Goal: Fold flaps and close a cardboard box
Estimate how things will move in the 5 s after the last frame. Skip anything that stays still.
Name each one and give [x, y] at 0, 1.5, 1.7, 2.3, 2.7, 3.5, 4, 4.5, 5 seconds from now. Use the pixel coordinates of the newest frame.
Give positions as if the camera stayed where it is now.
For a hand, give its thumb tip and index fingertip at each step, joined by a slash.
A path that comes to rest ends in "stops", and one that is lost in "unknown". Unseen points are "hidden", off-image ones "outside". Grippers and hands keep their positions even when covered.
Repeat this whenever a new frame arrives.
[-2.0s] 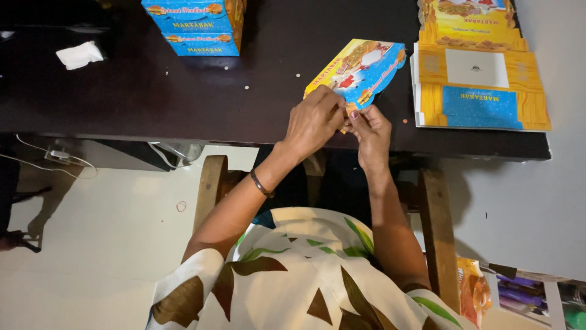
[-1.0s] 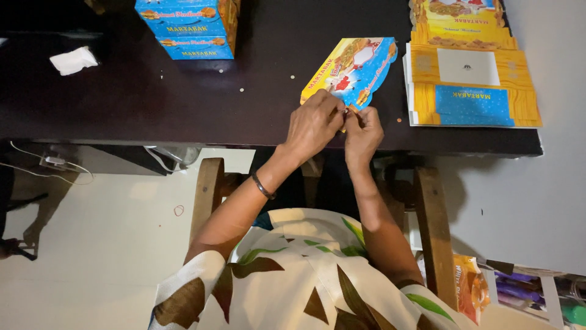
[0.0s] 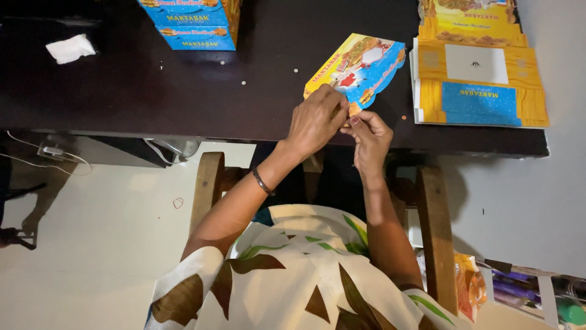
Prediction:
right hand: [353, 117]/[354, 117] [352, 112]/[349, 112] [353, 112]/[350, 113] [351, 115]/[349, 113] [352, 115]/[350, 116] [350, 109]/[349, 105] [352, 106]/[351, 104] [351, 111]/[351, 106] [351, 112]/[352, 110]

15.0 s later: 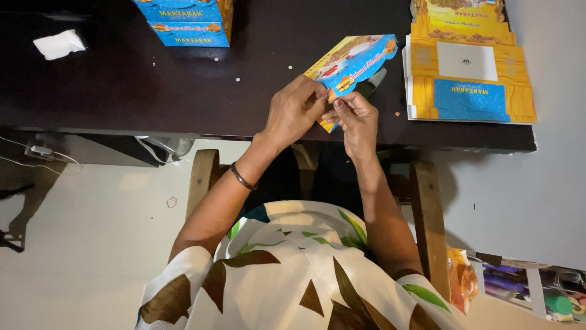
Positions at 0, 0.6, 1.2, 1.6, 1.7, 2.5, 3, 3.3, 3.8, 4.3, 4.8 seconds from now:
left hand: [324, 101]/[324, 95] [322, 100]/[320, 95] [328, 104]/[322, 96] [328, 104]/[322, 97] [327, 105]/[323, 97] [324, 111]/[325, 110] [322, 104]/[322, 109] [323, 108]/[323, 114] [320, 108]/[318, 115] [311, 109]/[315, 110] [319, 111]/[320, 101]
right hand: [335, 101]/[334, 101] [332, 97]/[331, 93] [337, 99]/[332, 99] [339, 100]/[334, 99] [340, 103]/[335, 103] [334, 106]/[330, 105] [336, 111]/[332, 108] [331, 110]/[329, 107] [331, 113]/[330, 107] [330, 109]/[332, 109] [327, 111]/[329, 113]

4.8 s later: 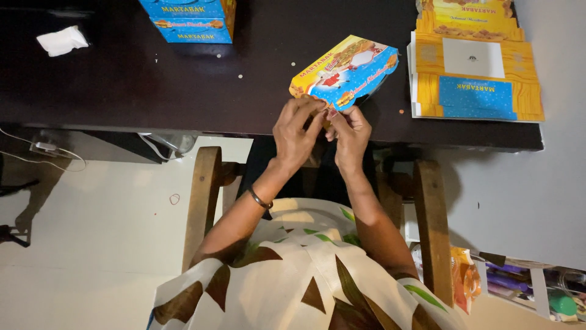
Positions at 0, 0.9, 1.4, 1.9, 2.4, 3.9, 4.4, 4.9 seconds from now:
left hand: [323, 112]/[323, 102] [328, 104]/[321, 103] [330, 106]/[323, 104] [332, 110]/[327, 105] [332, 107]/[325, 102] [318, 118]/[320, 120] [328, 117]/[330, 117] [328, 114]/[328, 122]

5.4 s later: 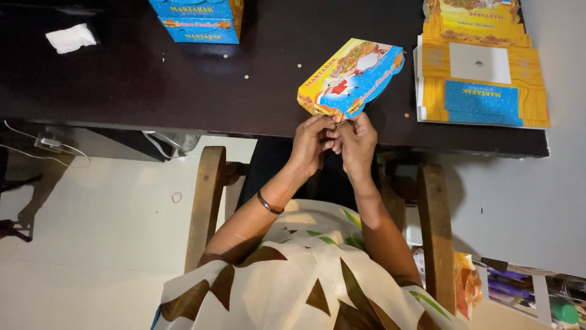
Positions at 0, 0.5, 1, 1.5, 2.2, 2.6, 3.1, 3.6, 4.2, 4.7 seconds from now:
yellow and blue martabak cardboard box: [350, 80] [343, 79] [344, 80] [342, 80] [343, 80] [339, 82] [335, 82] [330, 83] stops
left hand: [337, 117]/[336, 124] [335, 118]/[333, 128] [332, 118]/[331, 125] [334, 119]/[333, 127] [333, 120]/[330, 126] [335, 121]/[331, 129] [331, 122]/[327, 126] [318, 126]/[315, 122] [331, 121]/[328, 96] [329, 121]/[327, 94]
right hand: [340, 122]/[340, 120] [341, 123]/[341, 121] [338, 123]/[339, 122] [339, 123]/[338, 121] [337, 123]/[338, 122] [338, 124]/[338, 124] [370, 120]/[373, 112] [364, 67]/[367, 50] [361, 82]/[369, 64] [358, 84]/[370, 71]

